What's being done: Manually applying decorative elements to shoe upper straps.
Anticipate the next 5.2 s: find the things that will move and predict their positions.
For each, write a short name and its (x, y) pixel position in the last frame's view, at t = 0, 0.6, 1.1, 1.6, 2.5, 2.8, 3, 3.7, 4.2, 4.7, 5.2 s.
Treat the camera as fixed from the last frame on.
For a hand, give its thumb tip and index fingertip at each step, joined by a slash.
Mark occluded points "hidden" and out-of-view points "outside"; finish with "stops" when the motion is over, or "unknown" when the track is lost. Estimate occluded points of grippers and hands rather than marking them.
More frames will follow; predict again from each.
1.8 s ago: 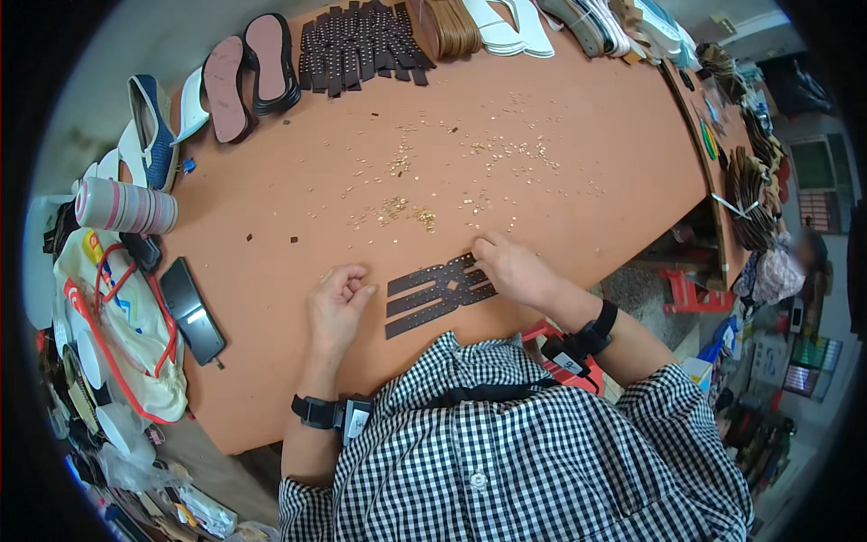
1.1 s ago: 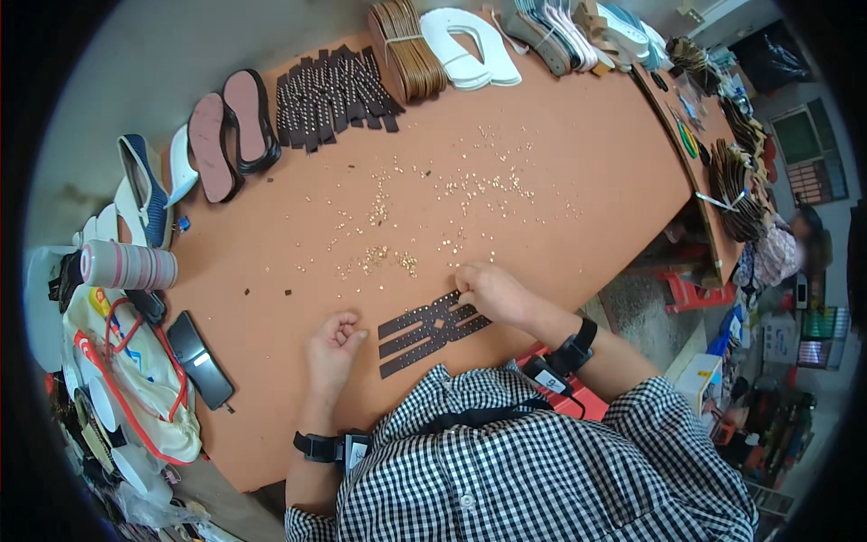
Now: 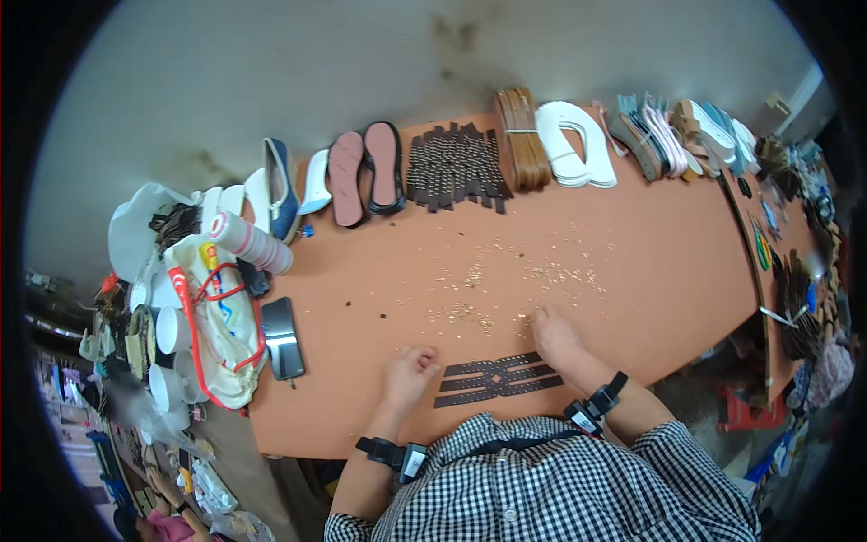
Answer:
left hand: (436, 365)/(430, 351) (472, 375)/(469, 367) (463, 364)/(456, 360) (463, 369)/(461, 363) stops
right hand: (540, 327)/(538, 322) (544, 323)/(542, 318) (542, 342)/(545, 337) (526, 357)/(526, 350) (532, 356)/(530, 347) (534, 348)/(535, 339) (554, 319)/(556, 316) (552, 300)/(550, 295) (550, 305)/(552, 300) (531, 350)/(533, 345) (526, 356)/(529, 351)

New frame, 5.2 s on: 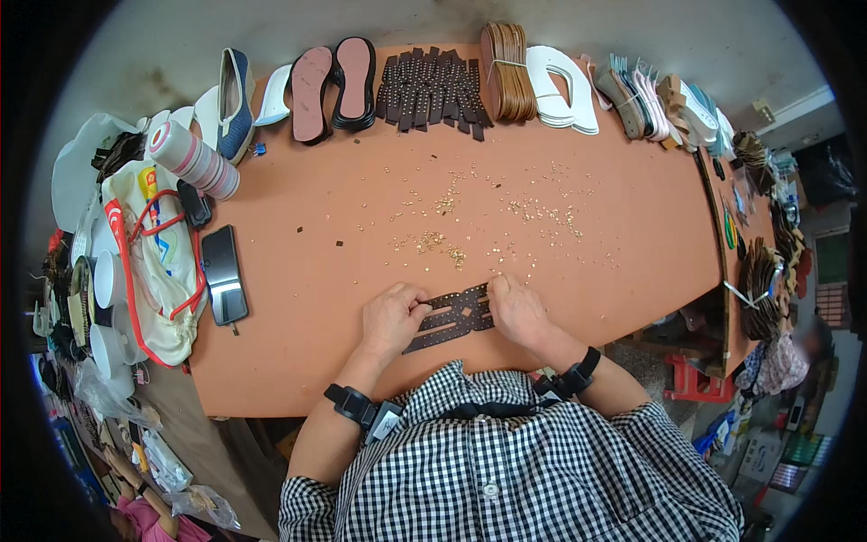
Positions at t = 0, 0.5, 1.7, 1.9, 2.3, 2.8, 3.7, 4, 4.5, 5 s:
right hand: (495, 295)/(498, 290) (494, 294)/(495, 290) (490, 299)/(490, 290) (489, 302)/(489, 296) (483, 297)/(489, 290) (518, 250)/(519, 247) (528, 201)/(528, 200) (524, 205)/(521, 199) (508, 253)/(513, 249) (485, 297)/(487, 291)

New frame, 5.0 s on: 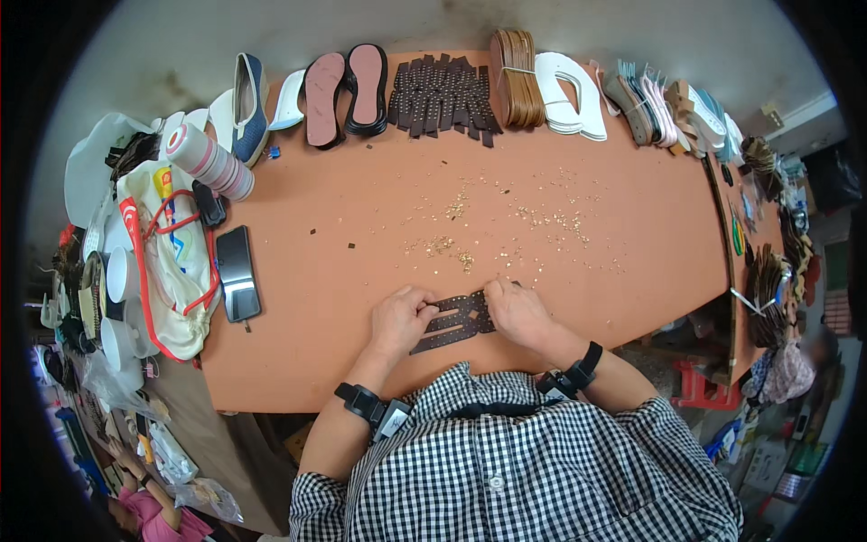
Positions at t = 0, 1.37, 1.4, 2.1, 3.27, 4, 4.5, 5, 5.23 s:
right hand: (493, 301)/(495, 295) (488, 306)/(486, 292) (488, 306)/(486, 292) (541, 233)/(541, 234) (544, 221)/(543, 215) (491, 304)/(493, 298) (487, 303)/(490, 296) (488, 299)/(490, 291) (482, 309)/(482, 294)

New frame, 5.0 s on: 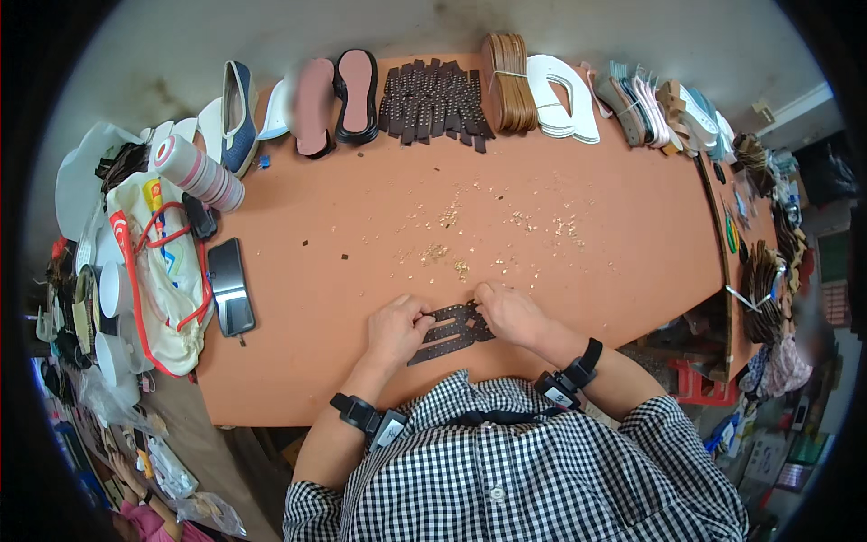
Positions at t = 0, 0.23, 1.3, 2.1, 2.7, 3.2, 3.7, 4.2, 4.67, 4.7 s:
right hand: (484, 307)/(485, 299) (477, 318)/(477, 302) (537, 229)/(532, 223) (531, 223)/(537, 217) (474, 317)/(481, 307) (474, 321)/(480, 308) (473, 321)/(478, 309) (477, 317)/(479, 306) (472, 321)/(470, 307) (472, 321)/(469, 307)

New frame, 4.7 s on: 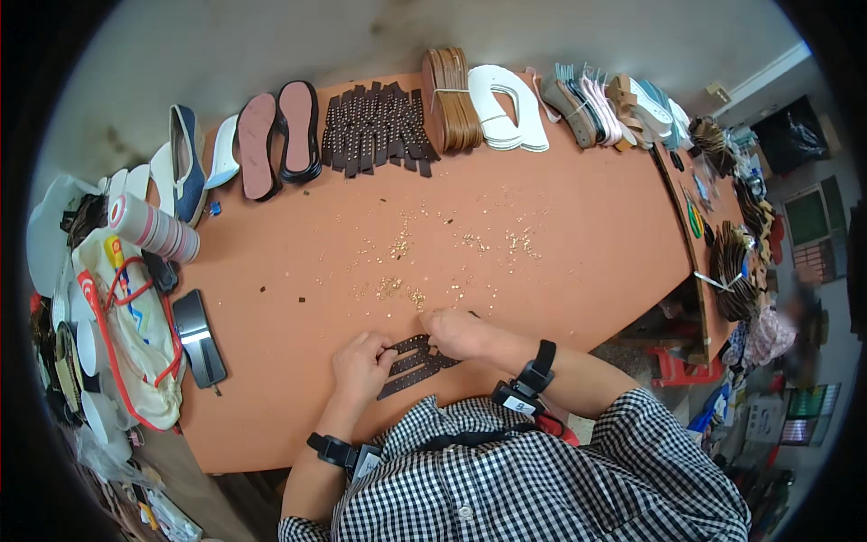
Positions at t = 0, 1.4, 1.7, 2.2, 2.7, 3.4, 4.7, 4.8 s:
right hand: (436, 343)/(433, 330) (483, 249)/(485, 246) (485, 247)/(483, 240) (481, 237)/(483, 236) (483, 246)/(483, 244) (439, 341)/(439, 329) (440, 335)/(437, 327) (440, 344)/(435, 335)

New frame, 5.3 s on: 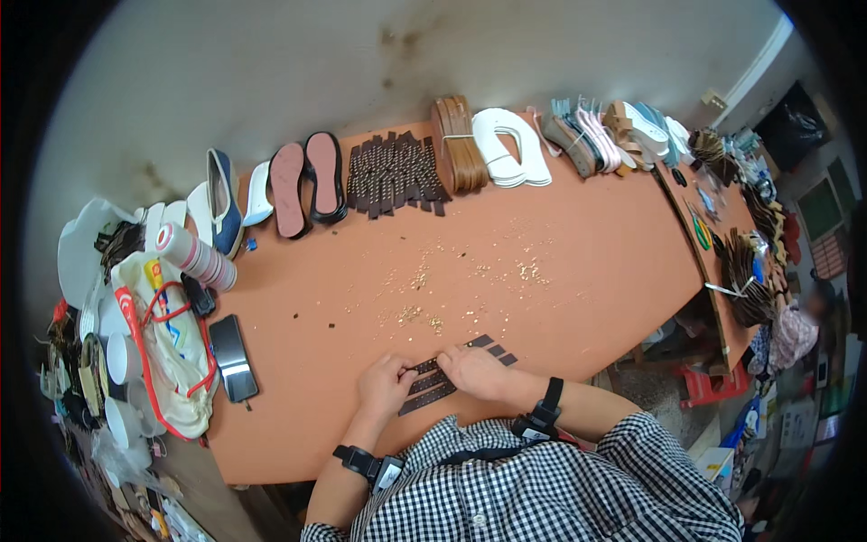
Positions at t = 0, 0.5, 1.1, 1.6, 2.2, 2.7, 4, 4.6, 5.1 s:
left hand: (414, 372)/(409, 367) (406, 379)/(402, 372) (374, 377)/(370, 370) (373, 375)/(371, 367) (374, 378)/(371, 371) (380, 368)/(375, 361) (390, 365)/(384, 358) (385, 372)/(381, 364) (382, 373)/(379, 365)
right hand: (449, 371)/(446, 362) (464, 344)/(466, 337) (524, 252)/(527, 252) (530, 247)/(528, 247) (522, 239)/(521, 236) (496, 292)/(500, 290) (465, 364)/(460, 354) (455, 372)/(458, 357) (519, 296)/(520, 294)

